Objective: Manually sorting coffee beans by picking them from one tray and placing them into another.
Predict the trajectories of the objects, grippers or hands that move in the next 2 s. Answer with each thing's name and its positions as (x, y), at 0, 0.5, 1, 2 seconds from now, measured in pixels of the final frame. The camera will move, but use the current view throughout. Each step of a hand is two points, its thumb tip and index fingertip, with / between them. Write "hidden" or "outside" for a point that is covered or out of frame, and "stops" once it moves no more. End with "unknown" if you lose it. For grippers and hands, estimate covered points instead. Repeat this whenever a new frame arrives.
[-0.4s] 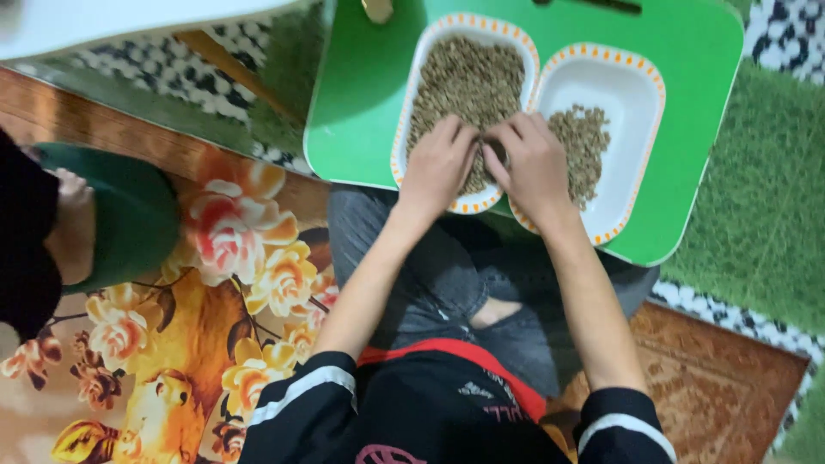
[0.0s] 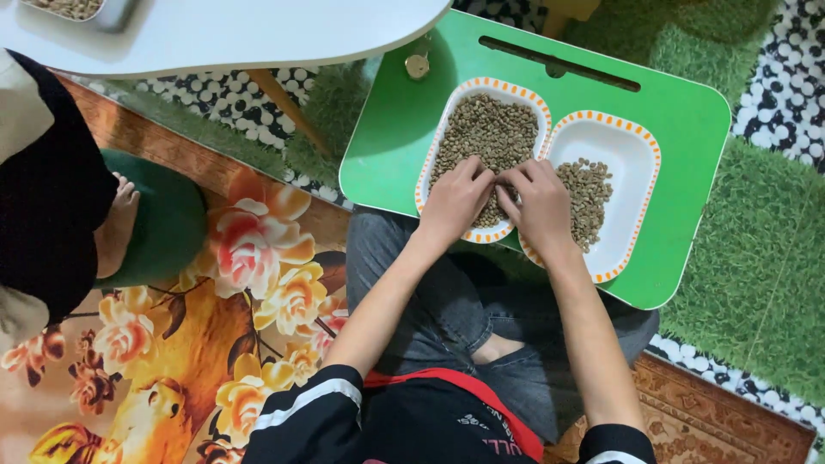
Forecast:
right hand: (500, 186)/(501, 181) (504, 188)/(506, 185) (569, 221)/(579, 225) (665, 249)/(697, 243)

